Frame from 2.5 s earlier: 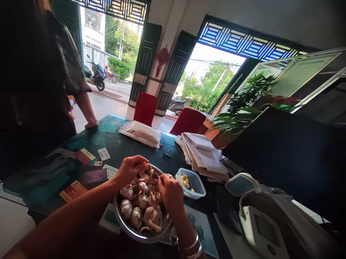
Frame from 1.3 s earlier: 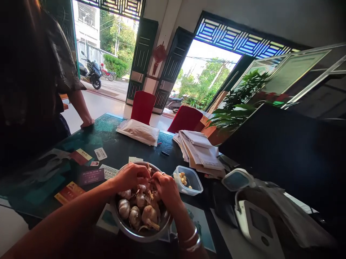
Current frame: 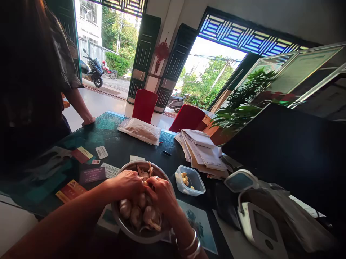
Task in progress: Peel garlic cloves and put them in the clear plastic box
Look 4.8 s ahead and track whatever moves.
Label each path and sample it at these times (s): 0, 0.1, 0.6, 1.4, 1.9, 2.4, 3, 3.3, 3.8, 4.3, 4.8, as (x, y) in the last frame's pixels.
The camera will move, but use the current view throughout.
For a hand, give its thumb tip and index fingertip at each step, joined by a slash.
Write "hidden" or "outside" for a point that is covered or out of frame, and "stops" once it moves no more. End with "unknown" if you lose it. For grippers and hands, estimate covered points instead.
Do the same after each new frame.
small garlic clove: (144, 183) (145, 182) hidden hidden hidden (142, 174) (151, 172) (150, 171) (152, 173) (187, 176) hidden
left hand: (139, 196)/(136, 196) (139, 191)/(136, 195) (131, 175)/(131, 180) (130, 175)/(128, 179) (132, 171)/(134, 172) (138, 174)/(139, 174) (152, 179)/(147, 179) (149, 175)/(146, 176) (151, 178)/(148, 178) (147, 177)/(146, 179) (146, 170)/(144, 171)
right hand: (147, 186)/(146, 188) (147, 185)/(145, 187) (147, 184)/(147, 186) (151, 178)/(150, 178) (152, 179)/(150, 177) (153, 178)/(151, 177) (151, 179)/(149, 175) (153, 177)/(150, 174) (153, 177)/(152, 178) (189, 170)/(188, 172) (174, 170)/(172, 169)

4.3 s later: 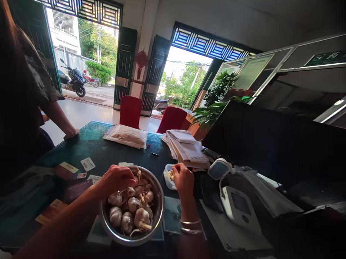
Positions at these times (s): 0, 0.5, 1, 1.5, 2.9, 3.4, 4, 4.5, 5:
garlic clove with papery skin: hidden hidden hidden (135, 186) (138, 179) (136, 180) (136, 183) (136, 184) (138, 180)
left hand: (134, 181)/(133, 183) (132, 173)/(131, 175) (132, 193)/(131, 193) (134, 185)/(132, 188) (135, 185)/(138, 180) (136, 186)/(142, 175) (134, 186)/(137, 183) (138, 193)/(139, 183) (134, 182)/(132, 186)
right hand: (173, 167)/(173, 169) (159, 169)/(157, 169) (144, 184)/(139, 186) (140, 185)/(136, 185) (138, 183)/(137, 180) (136, 183)/(137, 179) (134, 186)/(136, 186) (139, 185)/(140, 185) (143, 181)/(143, 182)

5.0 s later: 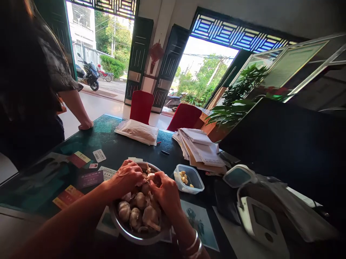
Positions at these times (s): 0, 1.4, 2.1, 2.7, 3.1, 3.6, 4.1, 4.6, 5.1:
left hand: (143, 180)/(142, 183) (142, 180)/(144, 182) (142, 181)/(145, 182) (142, 189)/(146, 184) (149, 182)/(150, 177) (146, 178)/(145, 182) (146, 178)/(144, 183) stops
right hand: (153, 180)/(153, 180) (146, 183)/(144, 178) (150, 183)/(143, 177) (156, 175)/(151, 173) (153, 178)/(152, 179) (151, 179)/(150, 182) (149, 183)/(145, 185) (148, 183)/(146, 188) (149, 184)/(147, 189)

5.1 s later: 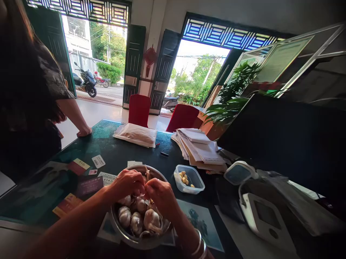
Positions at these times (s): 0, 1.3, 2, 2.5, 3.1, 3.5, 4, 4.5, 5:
left hand: (143, 183)/(142, 187) (145, 182)/(149, 180) (146, 183)/(148, 181) (145, 182)/(147, 181) (145, 182)/(144, 182) (144, 183)/(147, 182) (145, 184)/(147, 187) (143, 182)/(146, 184) (143, 182)/(148, 182)
right hand: (147, 186)/(146, 192) (153, 178)/(150, 183) (152, 181)/(148, 182) (150, 180)/(148, 182) (149, 181)/(147, 181) (148, 183)/(145, 183) (151, 184)/(147, 186) (152, 183)/(149, 187) (150, 180)/(148, 184)

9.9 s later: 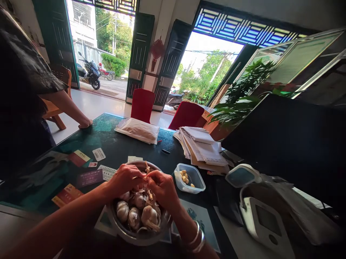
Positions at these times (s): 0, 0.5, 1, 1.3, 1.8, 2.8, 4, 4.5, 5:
garlic clove with papery skin: (145, 178) (146, 176) (147, 176) (147, 175) (146, 175) (146, 174) (142, 166) (140, 166) (139, 166)
left hand: (147, 179)/(147, 181) (145, 176)/(147, 176) (142, 176)/(145, 177) (145, 179)/(145, 176) (144, 176)/(143, 177) (145, 176)/(147, 174) (140, 166)/(141, 166) stops
right hand: (148, 178)/(145, 181) (150, 176)/(148, 179) (151, 176)/(150, 180) (151, 175)/(150, 178) (154, 174)/(153, 177) (148, 176)/(145, 179) (154, 181)/(152, 187) (167, 187)/(162, 194) (161, 198)/(162, 205)

